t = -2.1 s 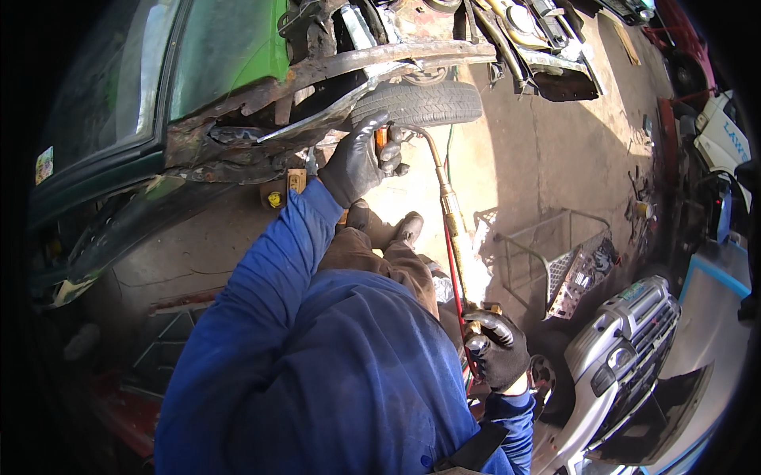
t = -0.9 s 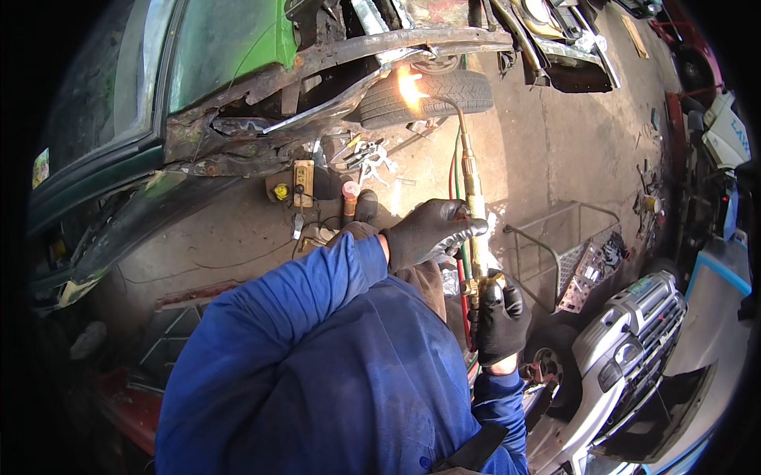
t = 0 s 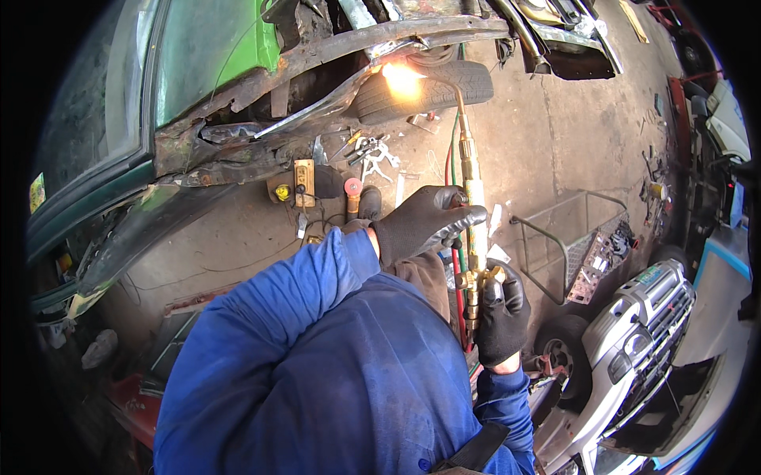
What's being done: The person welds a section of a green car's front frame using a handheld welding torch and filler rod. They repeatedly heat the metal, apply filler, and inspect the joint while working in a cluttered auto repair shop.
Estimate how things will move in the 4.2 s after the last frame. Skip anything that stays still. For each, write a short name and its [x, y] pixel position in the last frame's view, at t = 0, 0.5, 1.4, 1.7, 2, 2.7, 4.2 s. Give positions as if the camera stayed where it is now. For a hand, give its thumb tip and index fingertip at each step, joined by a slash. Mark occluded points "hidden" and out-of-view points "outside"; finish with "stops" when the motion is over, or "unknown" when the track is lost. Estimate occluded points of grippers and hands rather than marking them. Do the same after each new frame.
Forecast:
brass gas welding torch: [474, 194] [474, 187] [470, 170] stops
small orange lighter: [457, 199] [456, 193] [447, 180] stops
left hand: [482, 210]/[468, 223] [480, 210]/[472, 214] [477, 189]/[465, 201] [477, 190]/[464, 203] [475, 190]/[465, 200] stops
right hand: [489, 280]/[486, 264] [490, 276]/[486, 260] [483, 265]/[487, 247] [483, 267]/[487, 248] [483, 265]/[486, 249] [483, 266]/[488, 247] [484, 265]/[491, 243]

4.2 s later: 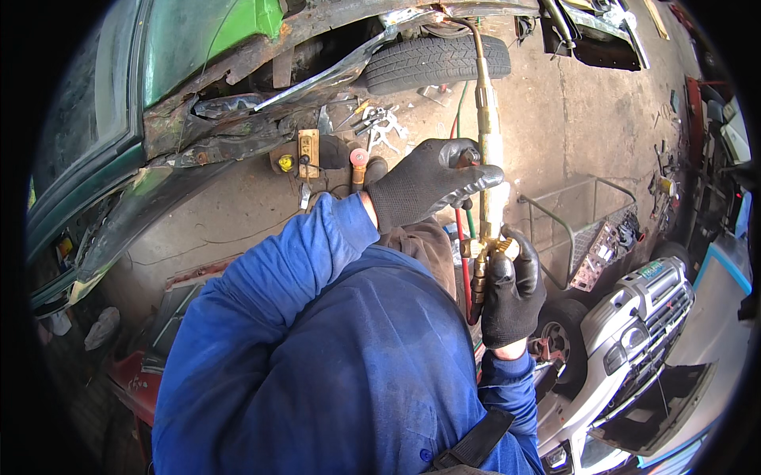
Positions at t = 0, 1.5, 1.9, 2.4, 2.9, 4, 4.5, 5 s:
brass gas welding torch: [490, 151] [487, 150] [484, 150] [481, 149] [480, 147] stops
left hand: [496, 172]/[486, 181] [491, 173]/[483, 181] [489, 178]/[481, 175] [487, 169]/[485, 174] [480, 177]/[479, 170] [486, 172]/[479, 176] stops
right hand: [499, 255]/[506, 231] [492, 253]/[499, 236] [492, 252]/[499, 234] [492, 251]/[498, 233] [488, 250]/[500, 229] [483, 254]/[493, 233] [488, 246]/[494, 226] [481, 249]/[489, 231]

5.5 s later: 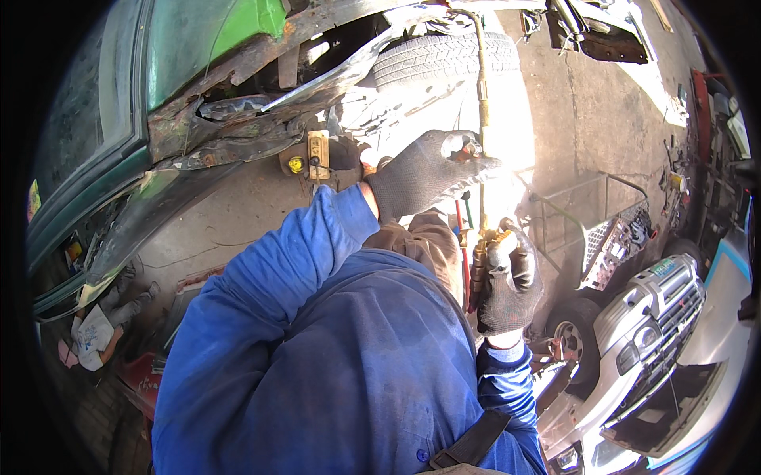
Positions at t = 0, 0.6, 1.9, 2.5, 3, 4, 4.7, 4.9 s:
brass gas welding torch: [485, 142] [481, 141] [468, 141] [463, 137] [462, 139] [457, 138] stops
small orange lighter: [470, 148] [462, 150] [94, 154] stops
left hand: [497, 167]/[490, 166] [485, 172]/[487, 167] [98, 122]/[89, 109] stops
right hand: [497, 247]/[505, 225] [486, 253]/[496, 231] [460, 252]/[475, 232] [451, 248]/[466, 228] [449, 249]/[465, 230] [448, 246]/[462, 225] [439, 242]/[455, 224] [437, 241]/[452, 225]

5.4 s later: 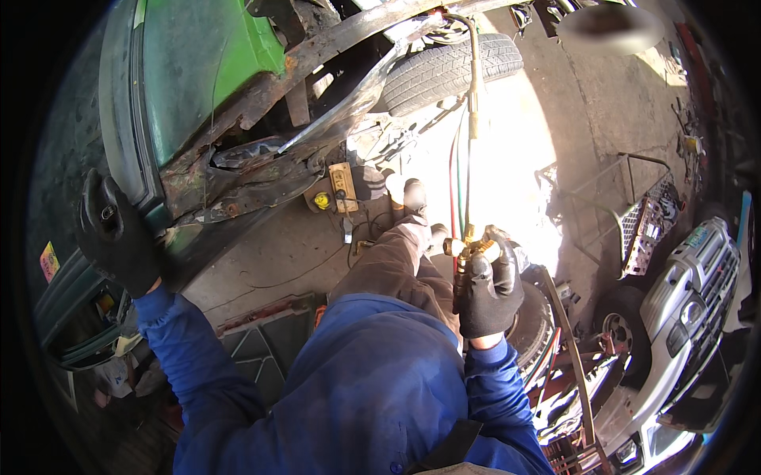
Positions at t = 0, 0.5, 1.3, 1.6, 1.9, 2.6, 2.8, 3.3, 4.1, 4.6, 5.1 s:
brass gas welding torch: [473, 145] [468, 143] [485, 156] [509, 168] [533, 193] [534, 175] [546, 161] [546, 115] [537, 119] stops
left hand: [110, 183]/[97, 169] [110, 184]/[95, 170] [109, 181]/[96, 169] [115, 177]/[103, 164] [114, 180]/[99, 167] [475, 145]/[478, 170] [488, 125]/[492, 158] [465, 71]/[490, 101] [451, 77]/[480, 99] stops
right hand: [475, 259]/[487, 234] [469, 254]/[478, 232] [492, 269]/[500, 248] [520, 284]/[526, 263] [561, 309]/[568, 281] [619, 284]/[626, 237] [652, 285]/[645, 223] [691, 266]/[658, 198] [680, 270]/[642, 202] [668, 255]/[635, 211] [667, 256]/[632, 210]

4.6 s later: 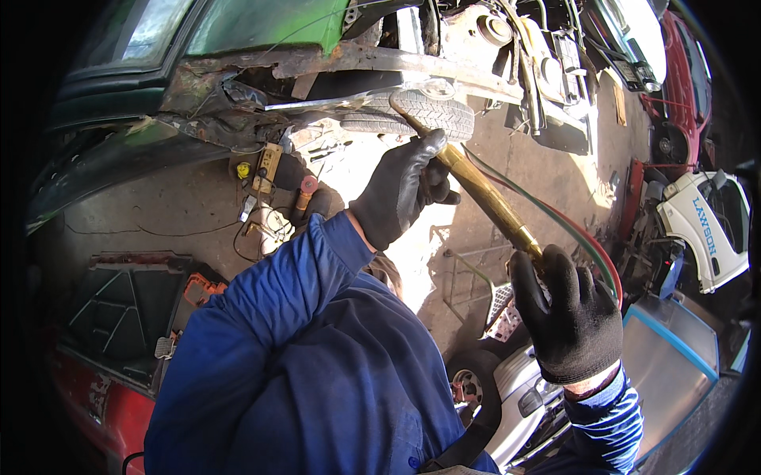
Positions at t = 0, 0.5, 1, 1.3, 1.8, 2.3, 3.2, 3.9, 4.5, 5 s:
brass gas welding torch: [477, 186] [476, 187] [476, 186] [477, 187] [477, 187] [478, 185] [480, 185] [478, 183] [482, 214] [479, 210]
left hand: [435, 135]/[443, 156] [434, 133]/[443, 156] [433, 132]/[444, 153] [434, 132]/[443, 153] [432, 132]/[442, 154] [433, 131]/[441, 154] [433, 132]/[444, 151] [435, 129]/[444, 150] [454, 157]/[458, 178] [464, 158]/[462, 176]
right hand: [538, 292]/[522, 257] [538, 293]/[521, 257] [538, 292]/[520, 254] [538, 293]/[522, 254] [539, 300]/[521, 254] [543, 300]/[521, 253] [543, 293]/[525, 252] [541, 291]/[522, 249] [513, 307]/[538, 258] [497, 291]/[513, 257]

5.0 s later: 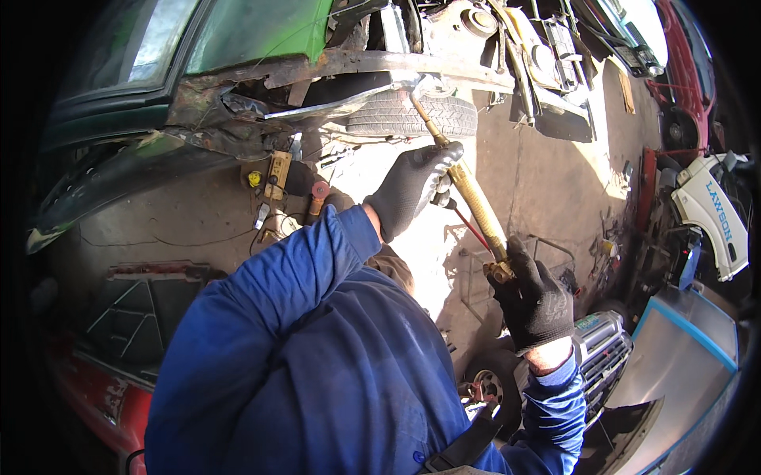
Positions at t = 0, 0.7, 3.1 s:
brass gas welding torch: [474, 199] [491, 239] [602, 82]
left hand: [456, 149]/[457, 167] [456, 236]/[444, 233] [130, 67]/[149, 27]
right hand: [499, 281]/[513, 245] [498, 315]/[509, 298] [617, 140]/[614, 130]

